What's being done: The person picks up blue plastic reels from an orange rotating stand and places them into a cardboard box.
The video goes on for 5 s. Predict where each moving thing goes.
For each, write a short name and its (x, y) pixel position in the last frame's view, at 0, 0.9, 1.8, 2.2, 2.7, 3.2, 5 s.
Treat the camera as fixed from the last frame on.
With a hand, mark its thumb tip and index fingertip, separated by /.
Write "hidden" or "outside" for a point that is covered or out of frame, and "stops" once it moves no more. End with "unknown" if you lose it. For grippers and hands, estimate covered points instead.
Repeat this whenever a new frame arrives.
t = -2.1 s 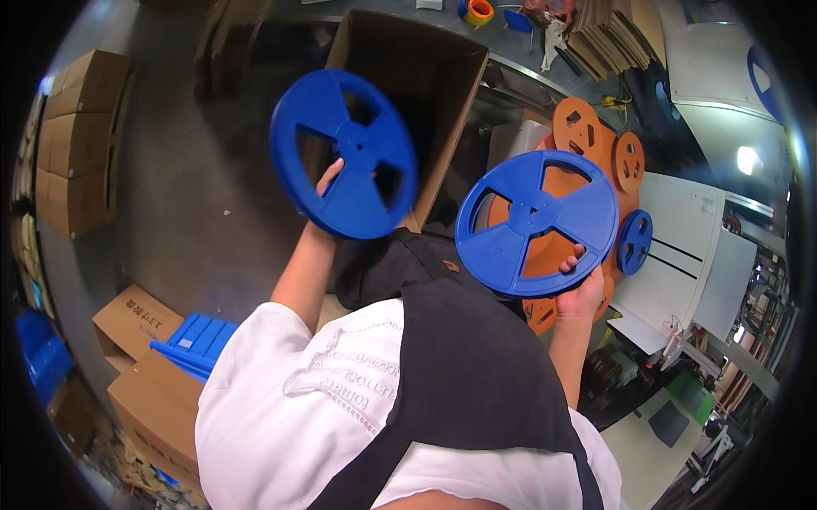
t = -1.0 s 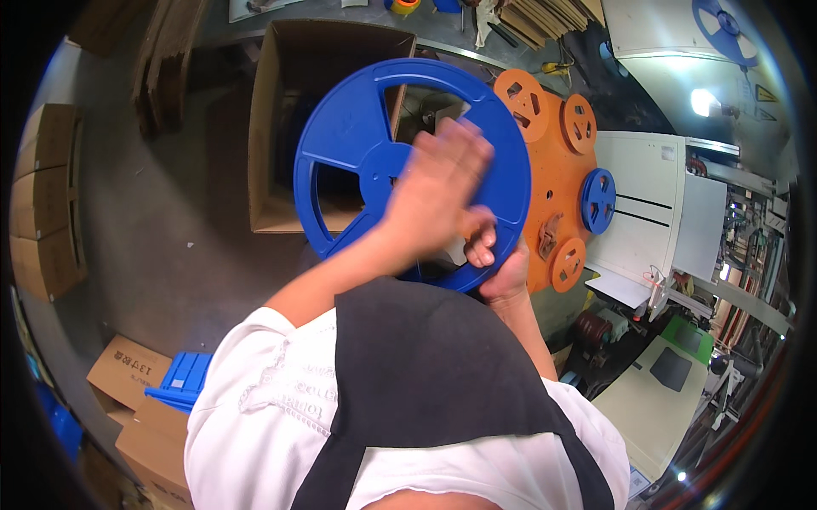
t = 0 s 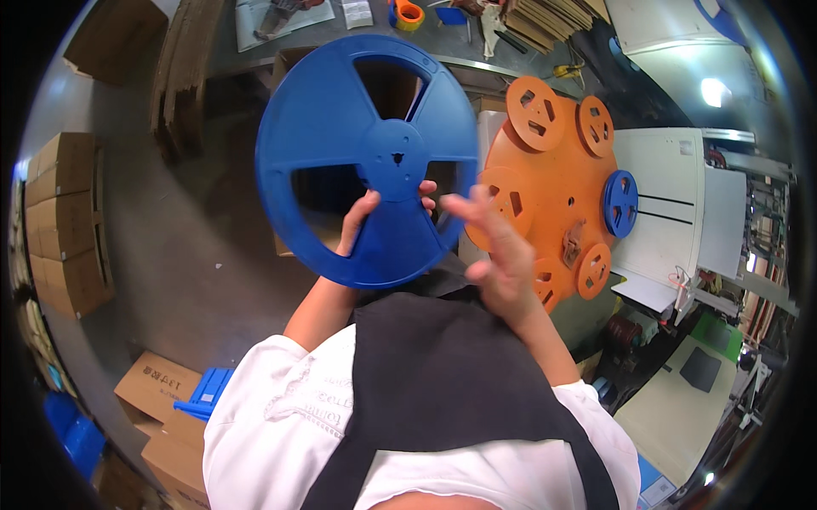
left hand: (378, 191)/(417, 169) (319, 185)/(394, 168) (295, 188)/(295, 197) (296, 237)/(295, 245) (299, 310)/(294, 308) (258, 335)/(260, 329) (89, 311)/(93, 311)
right hand: (474, 281)/(476, 182) (540, 203)/(517, 184) (493, 232)/(473, 218) (465, 237)/(441, 225) (395, 282)/(376, 276) (260, 372)/(261, 373) unknown

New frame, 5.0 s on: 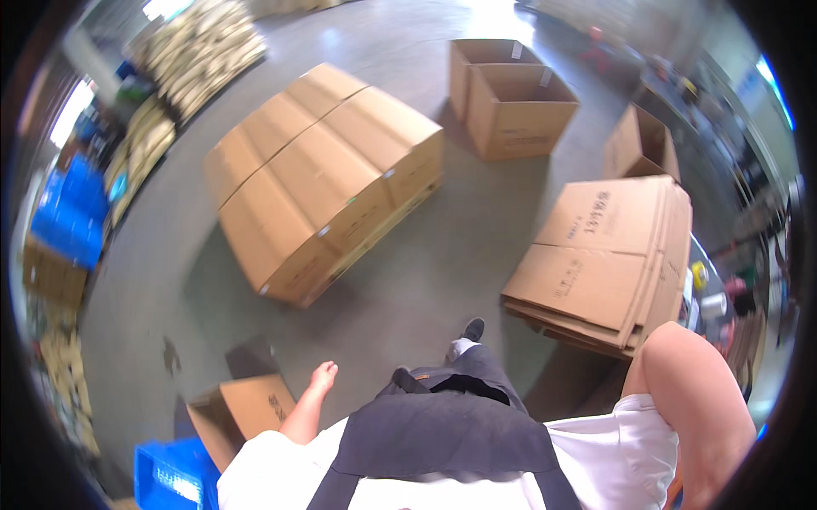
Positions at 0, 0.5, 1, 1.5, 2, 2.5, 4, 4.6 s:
empty open cardboard box: (641, 145) (641, 145) (641, 145) (641, 145) (644, 143) (644, 143) (577, 46) (577, 46)
left hand: (344, 365)/(340, 362) (435, 261)/(430, 256) (439, 192)/(434, 196) (530, 101)/(528, 102) (534, 98)/(530, 102) (556, 101)/(550, 106) (593, 82)/(592, 86) (603, 64)/(604, 67)

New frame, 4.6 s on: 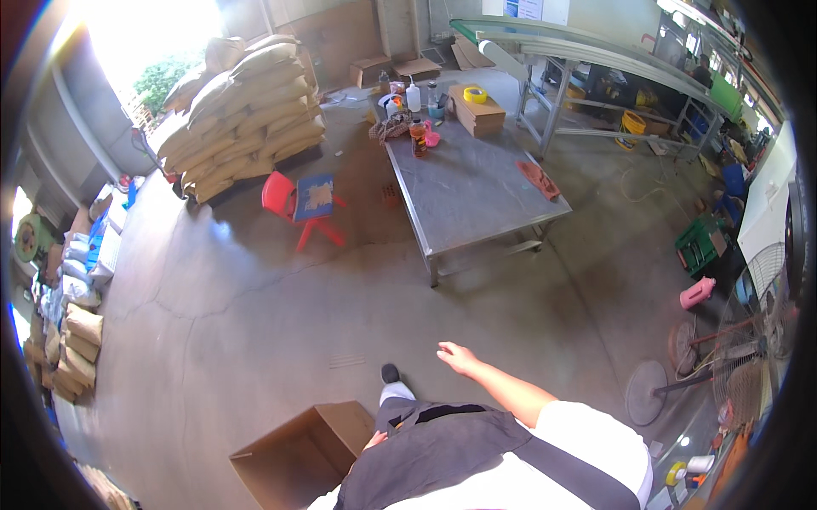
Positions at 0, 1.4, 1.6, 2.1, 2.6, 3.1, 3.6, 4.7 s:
left hand: (386, 428)/(393, 427) (321, 178)/(323, 183) (330, 185)/(330, 189) (331, 214)/(329, 217) (384, 238)/(384, 240) (440, 253)/(438, 255) (643, 146)/(642, 158) (717, 106)/(715, 107)
right hand: (438, 356)/(442, 347) (340, 152)/(334, 159) (343, 132)/(337, 142) (383, 209)/(391, 216) (412, 320)/(414, 330) (482, 296)/(485, 300) (565, 353)/(561, 356) (679, 267)/(677, 271)

